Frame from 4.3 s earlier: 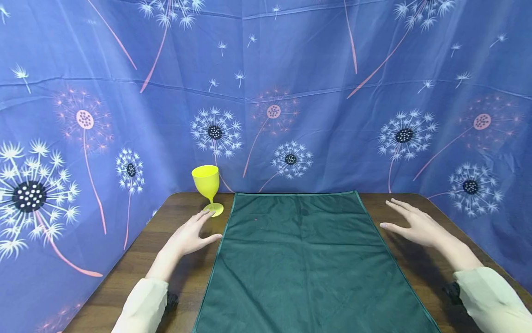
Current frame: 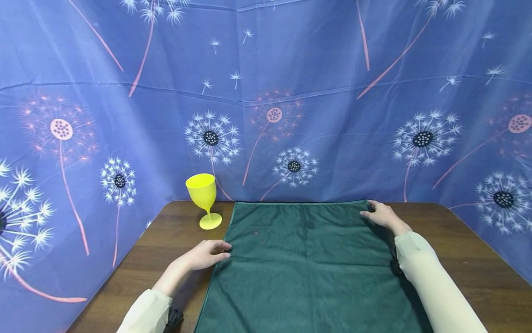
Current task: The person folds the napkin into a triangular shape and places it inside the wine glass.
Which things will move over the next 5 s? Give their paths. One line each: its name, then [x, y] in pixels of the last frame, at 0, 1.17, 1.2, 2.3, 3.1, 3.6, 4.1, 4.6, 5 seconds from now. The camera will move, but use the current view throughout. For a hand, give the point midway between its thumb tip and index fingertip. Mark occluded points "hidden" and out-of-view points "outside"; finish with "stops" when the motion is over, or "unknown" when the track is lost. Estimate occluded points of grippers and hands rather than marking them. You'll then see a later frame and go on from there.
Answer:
left hand: [234, 254] [232, 256] [232, 257] [228, 268] [230, 258] stops
right hand: [372, 208] [369, 211] [369, 211] [364, 210] [351, 217] [338, 225] [334, 234] [332, 242] [330, 247]

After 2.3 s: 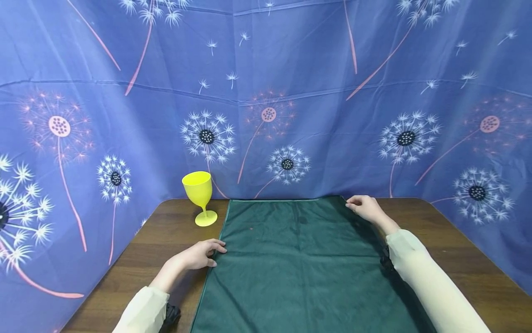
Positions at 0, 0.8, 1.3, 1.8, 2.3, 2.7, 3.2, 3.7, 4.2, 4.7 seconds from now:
left hand: [225, 262] [227, 252] stops
right hand: [353, 205] [341, 211] [330, 219] [326, 227] [324, 235] [322, 239] [320, 244] [317, 246] [315, 249] [316, 251]

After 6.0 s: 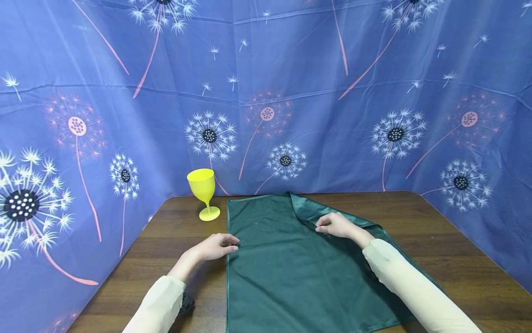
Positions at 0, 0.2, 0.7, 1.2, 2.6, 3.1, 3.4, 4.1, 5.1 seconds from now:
right hand: [322, 232] [323, 230] [323, 228] [321, 227] [310, 236] [307, 241] [304, 244] [299, 252] [303, 264]

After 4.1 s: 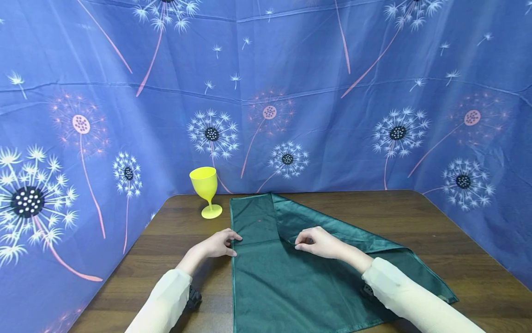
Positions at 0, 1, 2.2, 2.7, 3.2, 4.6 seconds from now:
dark green cloth napkin: [313, 257] [311, 258] [310, 252] [309, 249] [308, 247] [309, 244]
right hand: [301, 250] [305, 261] [315, 254] [316, 248] [316, 242] [316, 234]

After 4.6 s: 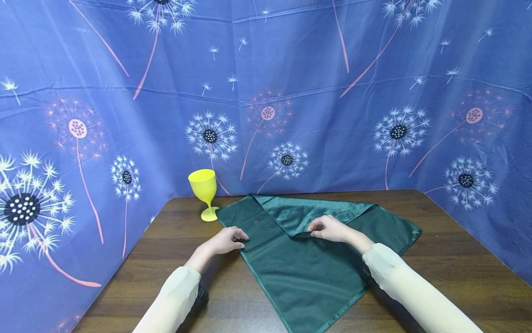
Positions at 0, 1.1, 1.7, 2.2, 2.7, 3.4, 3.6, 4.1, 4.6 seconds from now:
right hand: [316, 235] [317, 239] [318, 245] [319, 249] [319, 259] [319, 265] [319, 265] [321, 258] [320, 258]

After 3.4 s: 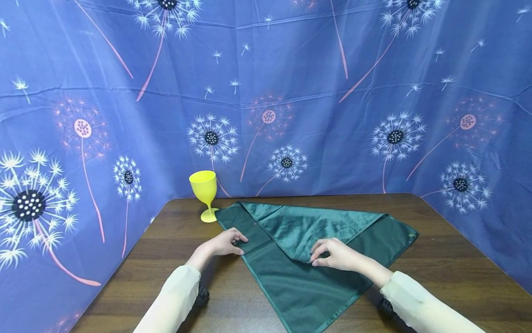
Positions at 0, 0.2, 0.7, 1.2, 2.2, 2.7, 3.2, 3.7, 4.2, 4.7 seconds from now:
right hand: [317, 266] [318, 266] [319, 259] [319, 259] [314, 254] [318, 260] [316, 256] [314, 251] [312, 254] [314, 263]

